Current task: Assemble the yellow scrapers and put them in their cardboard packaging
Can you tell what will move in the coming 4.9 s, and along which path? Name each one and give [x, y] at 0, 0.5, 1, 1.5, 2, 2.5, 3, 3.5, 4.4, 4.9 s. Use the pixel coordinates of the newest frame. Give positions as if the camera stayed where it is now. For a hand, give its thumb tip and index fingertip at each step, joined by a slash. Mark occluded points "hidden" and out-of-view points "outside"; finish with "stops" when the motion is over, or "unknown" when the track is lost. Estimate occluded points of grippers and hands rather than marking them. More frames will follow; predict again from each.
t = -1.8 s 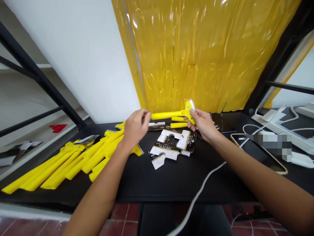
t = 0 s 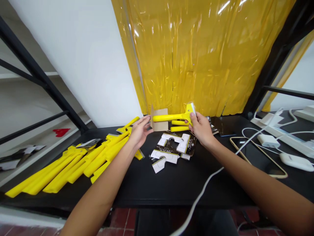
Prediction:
yellow scraper: [174, 117] [172, 120] [158, 125] [153, 127] [153, 130] [185, 118] [189, 123] [182, 123] hidden hidden
black and white cardboard sleeve: [159, 120] [156, 123] [167, 129] [171, 128] [172, 131] [200, 115] [201, 121] [194, 126] stops
yellow scraper: hidden hidden hidden hidden hidden hidden hidden [118, 151] [118, 151] [129, 130]
black and white cardboard sleeve: hidden hidden hidden hidden hidden [172, 139] [169, 141] [166, 142] [174, 126] [177, 127]
left hand: [151, 119]/[151, 117] [152, 120]/[152, 116] [163, 124]/[165, 122] [167, 128]/[165, 122] [169, 129]/[167, 124] [170, 144]/[171, 136] [174, 145]/[169, 138] [165, 142]/[160, 129] [144, 129]/[143, 129] [137, 132]/[138, 131]
right hand: [190, 113]/[189, 120] [185, 116]/[186, 123] [179, 123]/[175, 125] [173, 130]/[171, 124] [171, 129]/[170, 125] [202, 112]/[201, 112] [204, 117]/[207, 115] [196, 117]/[199, 111] [172, 131]/[175, 134] [176, 129]/[172, 127]

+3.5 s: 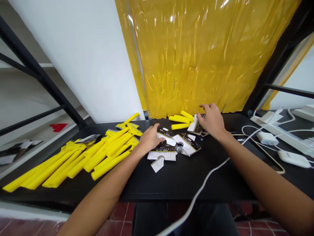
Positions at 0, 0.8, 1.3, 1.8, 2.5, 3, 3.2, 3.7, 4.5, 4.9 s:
yellow scraper: [120, 146] [120, 146] [129, 125] [177, 128] [189, 118] [186, 122] [187, 119] [203, 110] [190, 114] [180, 120]
black and white cardboard sleeve: [166, 138] [175, 122] [178, 122] [166, 119] [171, 119] [171, 120] [170, 120] [173, 126] [166, 124] [162, 130]
left hand: [165, 138]/[161, 124] [145, 125]/[143, 124] [137, 127]/[138, 127] [176, 134]/[184, 126] [170, 134]/[167, 110] [174, 140]/[168, 112] [174, 138]/[168, 112] [167, 130]/[166, 114] [162, 120]/[160, 113] [157, 115]/[163, 118]
right hand: [198, 113]/[200, 107] [174, 126]/[176, 130] [177, 125]/[173, 123] [174, 129]/[175, 137] [195, 107]/[182, 114] [190, 110]/[180, 114] [192, 109]/[182, 113] [214, 104]/[199, 107] [193, 106]/[186, 112] [185, 113]/[178, 117]

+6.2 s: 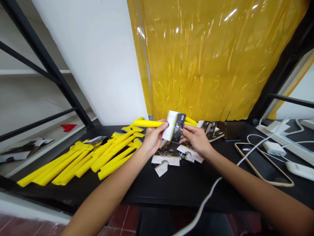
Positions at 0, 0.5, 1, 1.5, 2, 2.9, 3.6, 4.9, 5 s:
yellow scraper: [158, 124] [155, 130] [167, 123] [185, 126] [185, 128] hidden [180, 128] hidden hidden
black and white cardboard sleeve: [174, 127] [176, 130] [186, 124] [199, 122] [200, 127] [199, 124] [199, 124] hidden hidden
yellow scraper: hidden hidden hidden hidden [117, 147] [117, 147] [113, 146] [184, 128] [185, 131]
black and white cardboard sleeve: hidden hidden hidden [169, 139] [168, 140] [175, 134] [177, 137] [181, 140] [183, 141]
left hand: [168, 124]/[166, 121] [173, 128]/[170, 124] [169, 125]/[169, 126] [172, 145]/[171, 137] [169, 147]/[167, 138] [176, 141]/[180, 127] [132, 134]/[133, 133] [169, 124]/[172, 127] [174, 134]/[175, 134]
right hand: [180, 129]/[176, 130] [181, 126]/[178, 129] [185, 123]/[186, 129] [201, 121]/[200, 122] [201, 126]/[205, 123] [180, 131]/[180, 125] [182, 129]/[181, 124] [190, 121]/[183, 125] [189, 121]/[183, 126]

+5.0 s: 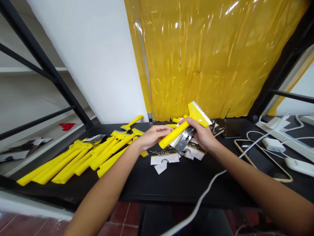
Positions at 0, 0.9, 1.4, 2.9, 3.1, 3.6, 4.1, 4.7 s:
yellow scraper: [183, 128] [194, 120] [197, 114] [182, 117] [172, 125] [162, 140] [161, 138] [157, 139]
black and white cardboard sleeve: [182, 139] [179, 135] [169, 121] [172, 124] [173, 129] [175, 129] [175, 126] [175, 129]
left hand: [172, 132]/[174, 131] [178, 139]/[176, 138] [165, 124]/[164, 125] [170, 128]/[169, 121] [171, 134]/[170, 125] [173, 132]/[174, 127] [172, 128]/[172, 128] [173, 137]/[173, 132]
right hand: [188, 118]/[182, 123] [202, 108]/[192, 113] [210, 106]/[202, 107] [201, 110]/[197, 112] [189, 117]/[188, 118] [179, 127]/[180, 126] [180, 123]/[178, 127] [176, 130]/[182, 136]

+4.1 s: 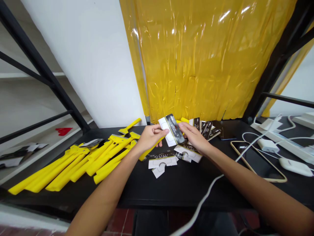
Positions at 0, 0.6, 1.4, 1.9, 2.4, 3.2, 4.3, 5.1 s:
yellow scraper: [157, 142] [154, 142] [149, 136] [149, 134] [149, 136] [152, 139] stops
black and white cardboard sleeve: [171, 130] [172, 132] [166, 129] [169, 131] [166, 136] [167, 139] stops
yellow scraper: hidden hidden hidden [109, 153] [109, 153] [115, 151] [158, 132] [185, 120]
left hand: [170, 132]/[170, 131] [171, 140]/[171, 135] [163, 137]/[162, 129] [164, 131]/[164, 130] [163, 136]/[161, 135] [129, 143]/[127, 141] [151, 136]/[155, 129] [165, 165]/[170, 147]
right hand: [178, 127]/[176, 130] [174, 134]/[179, 139] [185, 123]/[185, 124] [187, 123]/[186, 124] [185, 125]/[184, 126] [180, 135]/[179, 138] [179, 128]/[175, 127] [196, 113]/[196, 118]

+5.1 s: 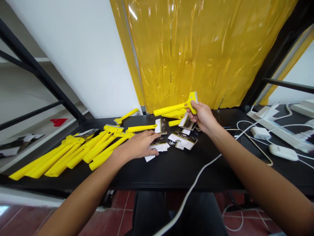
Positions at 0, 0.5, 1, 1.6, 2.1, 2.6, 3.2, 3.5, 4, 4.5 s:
yellow scraper: [177, 108] [175, 109] [176, 107] [170, 112] [169, 112] [161, 113] [147, 118] [146, 116] [146, 121] [174, 113]
black and white cardboard sleeve: [159, 145] [156, 131] [157, 115] [159, 119] [156, 108] [159, 113] [163, 119] [163, 119] [167, 124] [189, 112]
left hand: [158, 152]/[163, 136] [153, 136]/[160, 121] [153, 121]/[160, 109] [154, 123]/[162, 113] [149, 117]/[148, 103] unknown
right hand: [190, 100]/[190, 106] [188, 101]/[189, 107] [190, 101]/[191, 107] [185, 105]/[186, 110] [183, 109]/[185, 112] [176, 111]/[174, 113] [167, 122]/[168, 121] [165, 125]/[166, 124] [166, 119]/[165, 121] [188, 108]/[190, 112]

